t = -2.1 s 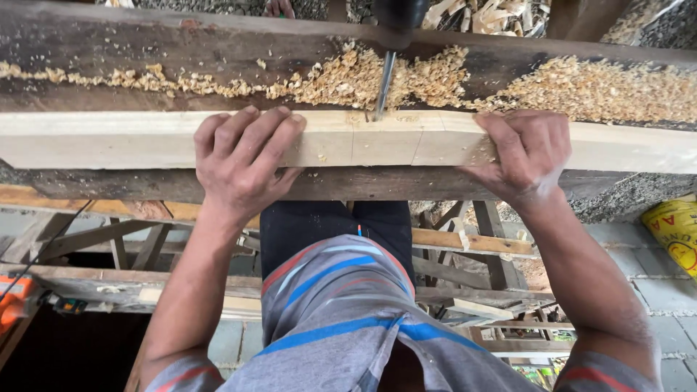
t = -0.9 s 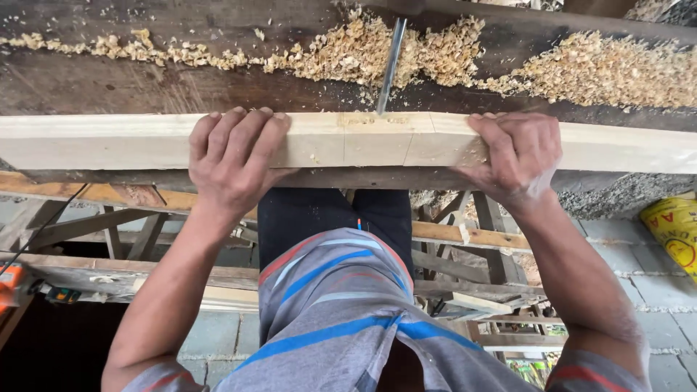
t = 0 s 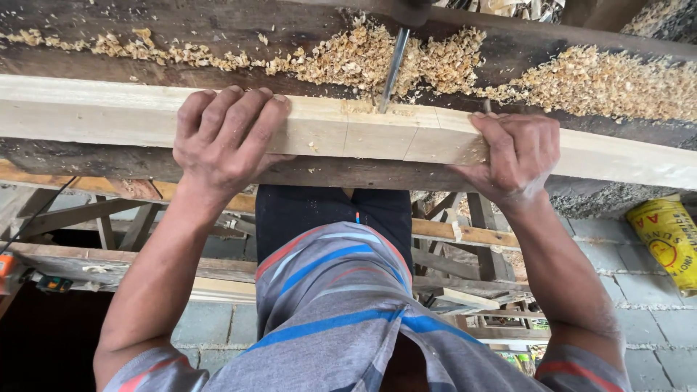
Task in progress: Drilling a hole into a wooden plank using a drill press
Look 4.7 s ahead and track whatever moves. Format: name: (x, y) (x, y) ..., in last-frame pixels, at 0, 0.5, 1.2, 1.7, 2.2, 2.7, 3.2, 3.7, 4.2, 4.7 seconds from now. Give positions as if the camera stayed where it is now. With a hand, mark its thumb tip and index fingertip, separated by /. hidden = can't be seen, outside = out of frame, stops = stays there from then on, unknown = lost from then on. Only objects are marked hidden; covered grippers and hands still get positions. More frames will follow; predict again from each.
long pale wooden plank: (379, 133) (381, 125) (371, 144) (363, 145) (366, 140) (368, 138) (371, 126) (368, 150) (369, 174) (368, 177)
left hand: (283, 103)/(279, 106) (279, 100)/(276, 95) (297, 175)/(278, 122) (292, 163)/(274, 124) (270, 115)/(277, 115) (297, 156)/(270, 106) (300, 149)/(264, 87) (306, 177)/(274, 130) (315, 187)/(307, 158) (253, 151)/(213, 104)
right hand: (445, 165)/(478, 116) (453, 161)/(487, 109) (447, 167)/(474, 120) (436, 170)/(460, 125) (436, 169)/(466, 122) (436, 166)/(473, 118) (443, 158)/(482, 107) (439, 169)/(469, 126) (433, 187)/(459, 149) (437, 193)/(471, 143)

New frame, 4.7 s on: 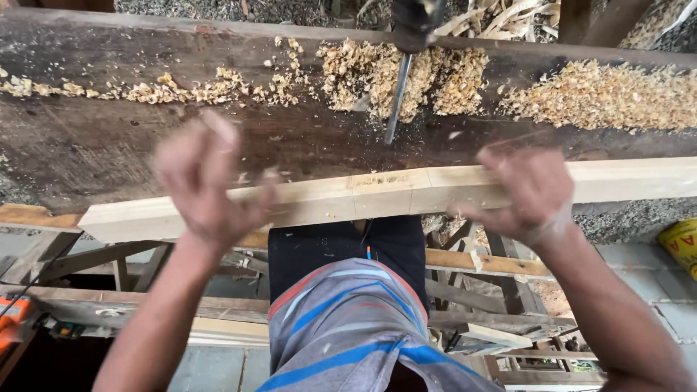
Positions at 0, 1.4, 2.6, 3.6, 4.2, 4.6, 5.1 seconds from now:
long pale wooden plank: (381, 196) (390, 154) (379, 160) (382, 153) (383, 150) (384, 148) (383, 144)
left hand: (266, 171)/(228, 126) (299, 142)/(303, 129) (304, 152)/(298, 136) (313, 157)/(300, 128) (326, 172)/(300, 124) (329, 172)/(299, 120) (329, 167)/(297, 114)
right hand: (453, 209)/(484, 154) (468, 180)/(486, 130) (453, 185)/(474, 139) (459, 177)/(479, 129) (460, 175)/(481, 127) (461, 175)/(483, 127) (462, 173)/(486, 122)

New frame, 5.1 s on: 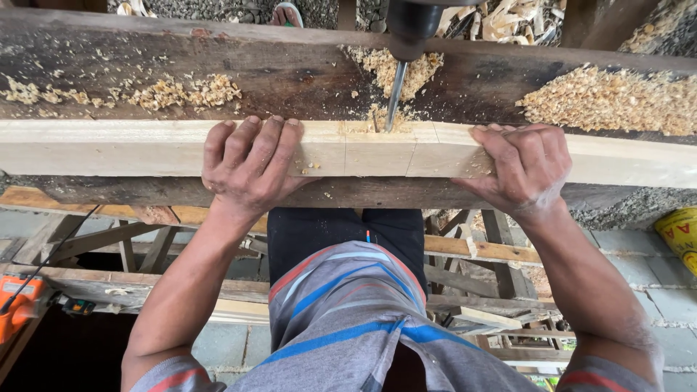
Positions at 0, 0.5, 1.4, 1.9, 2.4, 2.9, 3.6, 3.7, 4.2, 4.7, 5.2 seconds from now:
long pale wooden plank: (377, 151) (379, 146) (377, 192) (381, 176) (383, 160) (375, 172) (365, 164) (363, 161) (368, 159) (377, 154) (377, 154)
left hand: (324, 174)/(293, 122) (323, 156)/(290, 118) (331, 214)/(294, 182) (337, 190)/(297, 158) (336, 177)/(293, 132) (325, 190)/(291, 154) (309, 172)/(274, 145) (304, 160)/(272, 136) (318, 173)/(281, 138) (325, 160)/(287, 127) (324, 160)/(286, 122)
right hand: (453, 180)/(478, 130) (450, 167)/(482, 126) (458, 195)/(480, 161) (454, 188)/(485, 150) (459, 180)/(491, 138) (451, 183)/(481, 147) (441, 179)/(470, 138) (439, 175)/(469, 136) (449, 175)/(476, 135) (452, 169)/(486, 132) (450, 172)/(484, 136)

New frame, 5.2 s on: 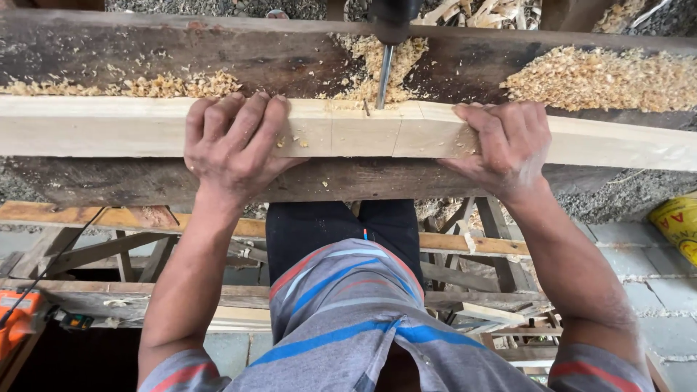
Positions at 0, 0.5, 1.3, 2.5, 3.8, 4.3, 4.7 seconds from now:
long pale wooden plank: (364, 132) (371, 132) (371, 134) (376, 130) (379, 133) (386, 131) (388, 130)
left hand: (313, 137)/(276, 103) (322, 137)/(287, 107) (304, 123)/(290, 110) (318, 132)/(295, 102) (308, 118)/(300, 106) (323, 131)/(306, 103) (335, 135)/(310, 103)
right hand: (434, 147)/(463, 111) (439, 144)/(468, 105) (447, 158)/(474, 105) (455, 155)/(476, 104) (457, 158)/(480, 114) (464, 157)/(485, 107) (467, 154)/(490, 109)

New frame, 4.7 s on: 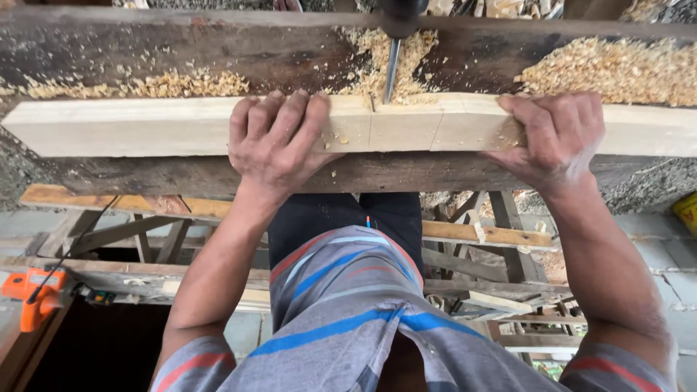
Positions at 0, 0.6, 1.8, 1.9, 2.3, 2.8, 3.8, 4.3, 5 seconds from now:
long pale wooden plank: (401, 125) (408, 126) (411, 123) (410, 124) (390, 125) (368, 121) (388, 125) (416, 125) (377, 126)
left hand: (346, 132)/(321, 98) (360, 137)/(326, 97) (327, 101)/(329, 101) (328, 94)/(324, 99) (305, 97)/(303, 96) (279, 100)/(280, 92) (335, 121)/(307, 92) (334, 111)/(337, 98) (281, 102)/(287, 95)
right hand: (483, 151)/(509, 103) (490, 150)/(515, 99) (488, 153)/(514, 97) (485, 152)/(511, 99) (466, 149)/(490, 98) (444, 152)/(467, 92) (465, 150)/(491, 93) (489, 148)/(522, 93) (455, 156)/(477, 92)

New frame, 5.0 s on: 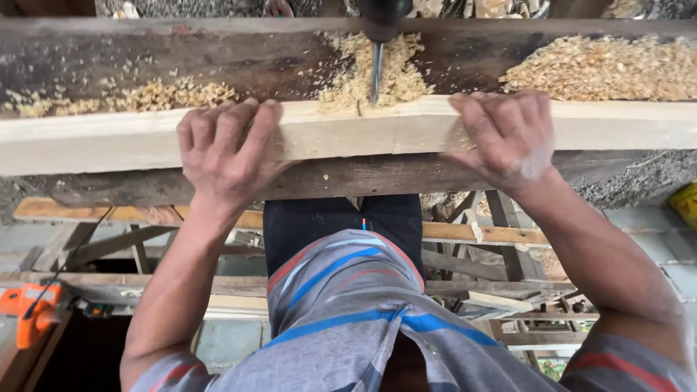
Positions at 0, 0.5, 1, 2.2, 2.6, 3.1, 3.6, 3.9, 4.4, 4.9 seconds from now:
long pale wooden plank: (359, 131) (348, 134) (401, 131) (405, 131) (373, 132) (394, 134) (385, 127) (351, 128) (411, 130) (345, 131)
left hand: (260, 109)/(266, 102) (246, 112)/(258, 111) (340, 135)/(317, 103) (364, 146)/(321, 105) (271, 112)/(285, 108) (329, 154)/(290, 106) (298, 117)/(282, 102) (293, 128)/(258, 103) (361, 147)/(323, 102) (285, 135)/(249, 107)
right hand: (439, 158)/(459, 93) (429, 152)/(450, 93) (480, 158)/(508, 94) (484, 148)/(505, 99) (447, 155)/(473, 94) (468, 149)/(476, 100) (457, 147)/(473, 96) (429, 151)/(446, 91) (489, 146)/(513, 96) (431, 148)/(448, 95)

